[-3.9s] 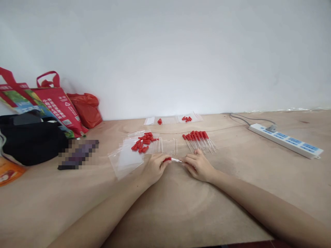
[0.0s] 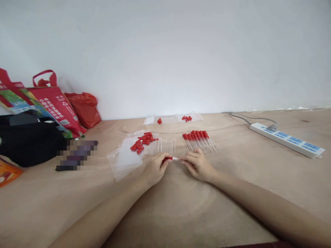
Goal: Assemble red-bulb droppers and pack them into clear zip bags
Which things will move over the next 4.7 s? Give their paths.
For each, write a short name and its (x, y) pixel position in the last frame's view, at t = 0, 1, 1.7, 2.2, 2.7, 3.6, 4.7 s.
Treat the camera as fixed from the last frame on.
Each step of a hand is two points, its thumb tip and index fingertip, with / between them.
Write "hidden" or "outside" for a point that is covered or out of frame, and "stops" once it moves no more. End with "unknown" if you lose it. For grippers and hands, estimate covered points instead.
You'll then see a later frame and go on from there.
red rubber bulb: (168, 158) (172, 167) (189, 137) hidden hidden hidden hidden
clear glass dropper tube: (179, 159) (179, 166) (195, 144) hidden hidden hidden hidden
red rubber bulb: hidden hidden hidden (141, 148) (150, 147) (169, 159) (171, 169)
clear glass dropper tube: (174, 147) (174, 147) (174, 147) (174, 147) (173, 147) (180, 158) (180, 166)
left hand: (170, 160)/(172, 160) (174, 168)/(175, 171) (146, 148)/(144, 143) (142, 149)/(143, 148) (151, 148)/(151, 148) (171, 161)/(173, 158) (175, 170)/(174, 172)
right hand: (183, 163)/(179, 162) (181, 166)/(182, 173) (194, 139)/(192, 140) (186, 140)/(187, 140) (173, 145)/(177, 145) (185, 161)/(181, 161) (183, 166)/(183, 171)

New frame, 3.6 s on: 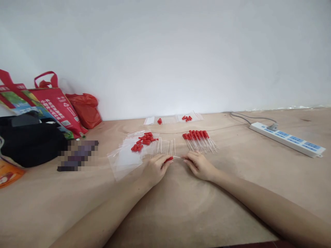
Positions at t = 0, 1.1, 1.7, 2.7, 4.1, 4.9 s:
red rubber bulb: (170, 158) (171, 169) (170, 158) (176, 138) stops
clear glass dropper tube: (180, 158) (180, 166) (179, 163) (179, 145) (183, 147) (183, 147)
red rubber bulb: hidden hidden hidden (151, 138) (166, 159) (168, 161)
clear glass dropper tube: hidden hidden hidden hidden (180, 154) (177, 162)
left hand: (171, 161)/(173, 158) (175, 169)/(174, 172) (171, 161)/(171, 154) (152, 138)/(153, 137) (168, 159)/(168, 160) (170, 162)/(171, 164)
right hand: (186, 161)/(181, 161) (183, 166)/(183, 170) (181, 163)/(181, 166) (174, 144)/(178, 147) (185, 158)/(183, 158) (182, 163)/(181, 164)

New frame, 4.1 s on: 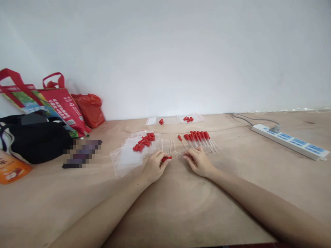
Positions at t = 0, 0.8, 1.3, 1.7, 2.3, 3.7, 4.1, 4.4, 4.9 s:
red rubber bulb: (167, 158) (169, 161) (170, 164) (171, 167) (183, 139) hidden hidden hidden hidden
clear glass dropper tube: (182, 154) (178, 161) (179, 163) (178, 166) (188, 146) hidden hidden hidden hidden
red rubber bulb: hidden hidden hidden hidden hidden (167, 157) (168, 160) (168, 160) (169, 164)
clear glass dropper tube: hidden hidden hidden hidden hidden (185, 151) (179, 159) (178, 161) (178, 164)
left hand: (169, 159)/(169, 160) (171, 162)/(172, 163) (172, 165)/(172, 167) (174, 168)/(173, 170) (151, 148)/(149, 144) (165, 159)/(170, 157) (168, 161)/(172, 161) (169, 162)/(172, 161) (171, 165)/(173, 167)
right hand: (186, 158)/(184, 158) (183, 162)/(182, 164) (183, 163)/(182, 165) (180, 164)/(182, 172) (186, 142)/(186, 144) (189, 155)/(184, 152) (184, 162)/(180, 162) (184, 164)/(179, 163) (184, 165)/(178, 166)

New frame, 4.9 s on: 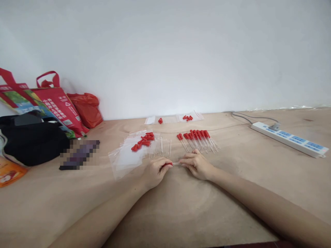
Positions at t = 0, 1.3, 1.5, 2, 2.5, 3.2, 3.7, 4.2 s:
red rubber bulb: (169, 164) (181, 135) (184, 135) hidden hidden hidden hidden hidden
clear glass dropper tube: (178, 163) (186, 141) hidden hidden hidden hidden hidden hidden
red rubber bulb: hidden hidden (140, 147) (137, 145) (154, 152) (166, 159) (168, 162) (171, 169)
clear glass dropper tube: hidden hidden hidden (170, 148) (171, 147) (179, 159) (178, 162) (180, 167)
left hand: (171, 165)/(173, 167) (146, 147)/(146, 145) (143, 148)/(142, 147) (140, 146)/(139, 147) (153, 154)/(153, 153) (168, 161)/(169, 161) (170, 163)/(171, 164) (173, 170)/(174, 172)
right hand: (184, 164)/(178, 166) (187, 139)/(186, 139) (187, 139)/(187, 138) (172, 145)/(175, 147) (173, 145)/(176, 147) (184, 162)/(181, 162) (183, 166)/(178, 165) (185, 167)/(183, 170)

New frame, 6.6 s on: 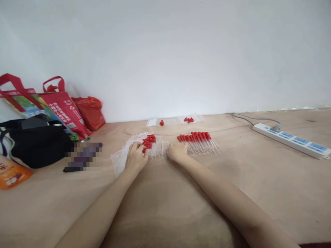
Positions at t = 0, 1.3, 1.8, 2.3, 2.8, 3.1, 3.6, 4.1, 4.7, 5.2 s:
red rubber bulb: (144, 150) (171, 161) (173, 167) (173, 170) (171, 165) (173, 167) (172, 166) (183, 136) hidden hidden
clear glass dropper tube: (168, 149) (182, 161) (182, 166) (181, 169) (181, 164) (182, 166) (182, 166) (187, 142) hidden hidden
red rubber bulb: hidden (132, 150) (132, 150) (132, 150) (132, 150) (132, 150) (132, 150) (133, 151) (131, 150) (155, 154)
left hand: (146, 149)/(147, 150) (171, 163)/(175, 162) (175, 167)/(177, 170) (176, 171)/(177, 173) (175, 167)/(176, 166) (174, 169)/(176, 169) (174, 170)/(176, 168) (138, 149)/(135, 145) (133, 151)/(134, 150) (156, 156)/(158, 149)
right hand: (170, 149)/(171, 151) (187, 164)/(183, 163) (186, 166)/(181, 166) (185, 168)/(184, 172) (182, 165)/(181, 167) (185, 166)/(183, 168) (185, 167)/(182, 166) (187, 140)/(187, 140) (169, 147)/(174, 149) (175, 147)/(176, 147)

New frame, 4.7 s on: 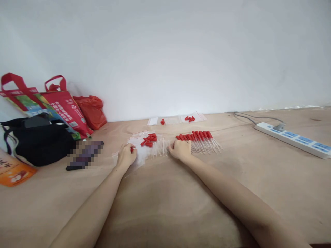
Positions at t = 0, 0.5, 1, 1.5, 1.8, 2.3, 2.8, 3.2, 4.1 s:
red rubber bulb: (132, 149) (156, 153) (171, 161) (171, 162) (174, 167) (175, 170) (182, 138) hidden hidden
clear glass dropper tube: (169, 148) (171, 145) (182, 160) (181, 162) (182, 166) (182, 169) (189, 144) hidden hidden
left hand: (134, 150)/(135, 148) (156, 155)/(159, 147) (174, 163)/(176, 161) (174, 163)/(176, 162) (175, 169)/(178, 170) (176, 171)/(178, 172) (160, 153)/(157, 143) (143, 149)/(142, 148) (147, 148)/(148, 147)
right hand: (169, 146)/(174, 148) (176, 146)/(177, 146) (189, 165)/(184, 163) (188, 165)/(183, 165) (192, 164)/(184, 166) (188, 168)/(184, 171) (190, 144)/(189, 146) (188, 140)/(189, 140) (166, 146)/(170, 148)

